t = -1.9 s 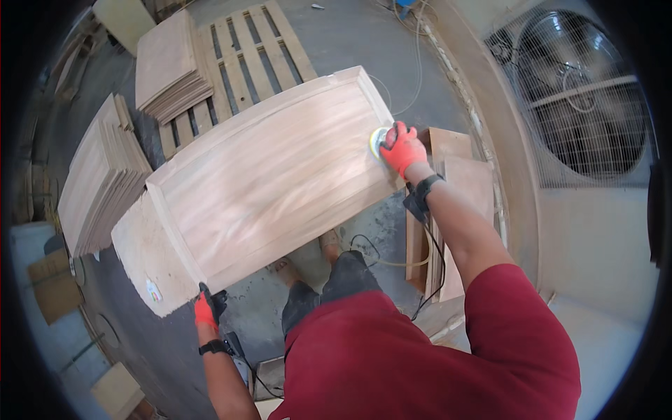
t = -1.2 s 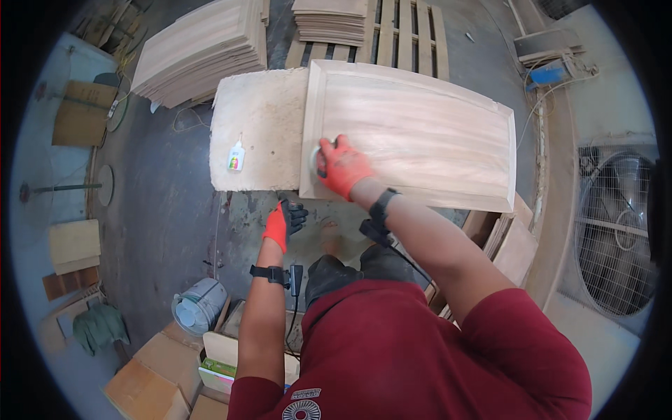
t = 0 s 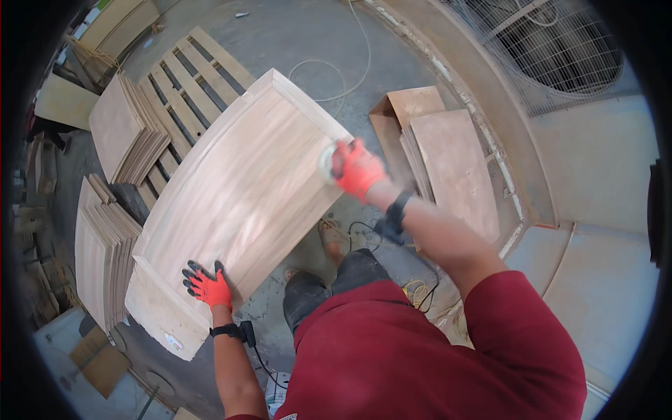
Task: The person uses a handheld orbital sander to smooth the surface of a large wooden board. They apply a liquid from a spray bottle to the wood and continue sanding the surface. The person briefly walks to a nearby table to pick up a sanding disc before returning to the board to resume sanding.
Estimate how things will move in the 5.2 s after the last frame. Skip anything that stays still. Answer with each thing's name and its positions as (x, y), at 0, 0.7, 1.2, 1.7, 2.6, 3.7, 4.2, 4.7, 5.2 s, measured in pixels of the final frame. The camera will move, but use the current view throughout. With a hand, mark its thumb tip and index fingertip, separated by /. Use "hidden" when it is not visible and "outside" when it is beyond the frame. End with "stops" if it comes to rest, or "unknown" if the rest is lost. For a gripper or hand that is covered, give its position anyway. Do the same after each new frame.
handheld orbital sander: (334, 163) (288, 89) (192, 157) (134, 253) (203, 150) hidden (397, 125) (407, 125) (402, 121)
left hand: (220, 268)/(194, 265) (229, 278)/(203, 274) (232, 266)/(201, 263) (233, 259)/(215, 257) (224, 258)/(197, 257) unknown
right hand: (340, 177)/(342, 146) (292, 92)/(297, 69) (197, 162)/(188, 137) (137, 255)/(127, 243) (212, 154)/(196, 129) (419, 129)/(411, 119) (392, 121)/(390, 114) (405, 121)/(404, 111) (395, 113)/(397, 118)

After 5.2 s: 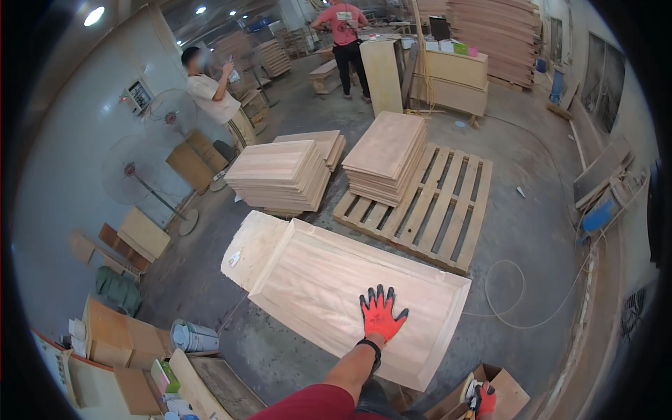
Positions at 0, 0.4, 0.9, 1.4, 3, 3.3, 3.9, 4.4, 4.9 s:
handheld orbital sander: (475, 394) (457, 401) (421, 398) (458, 391) (442, 403) (442, 385) (449, 377) (447, 371) (464, 346)
left hand: (405, 311)/(389, 288) (363, 297)/(354, 277) (281, 262)/(268, 257) (367, 300)/(363, 277) unknown
right hand: (479, 386)/(477, 389) (472, 397)/(468, 388) (437, 396)/(436, 387) (472, 388)/(471, 382) (436, 411)/(459, 400) (441, 392)/(455, 379) (443, 386)/(460, 373) (456, 360)/(450, 356) (464, 355)/(481, 339)

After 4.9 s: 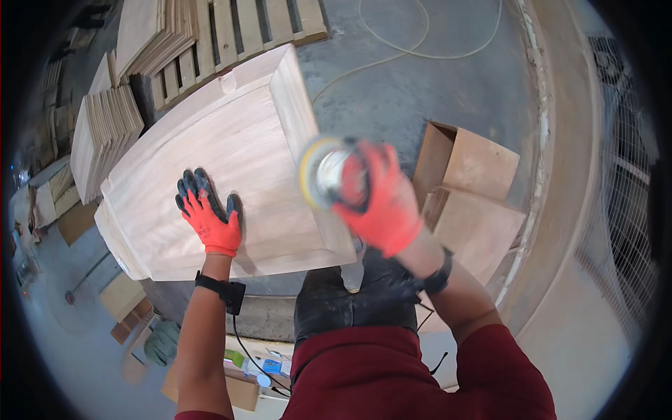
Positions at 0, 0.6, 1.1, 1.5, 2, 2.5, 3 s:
handheld orbital sander: (333, 174) (319, 141) (338, 103) (309, 63) (331, 71) (369, 156) (394, 248)
left hand: (230, 209)/(201, 183) (235, 206)/(206, 180) (238, 211)/(209, 183) (238, 211)/(209, 183) (236, 213)/(207, 183) (246, 191)/(212, 166) (245, 188)/(214, 166)
right hand: (345, 187)/(359, 144) (327, 165)/(340, 103) (339, 84)/(334, 79) (313, 76)/(338, 31) (329, 64)/(348, 45) (372, 143)/(366, 121) (401, 244)/(398, 218)

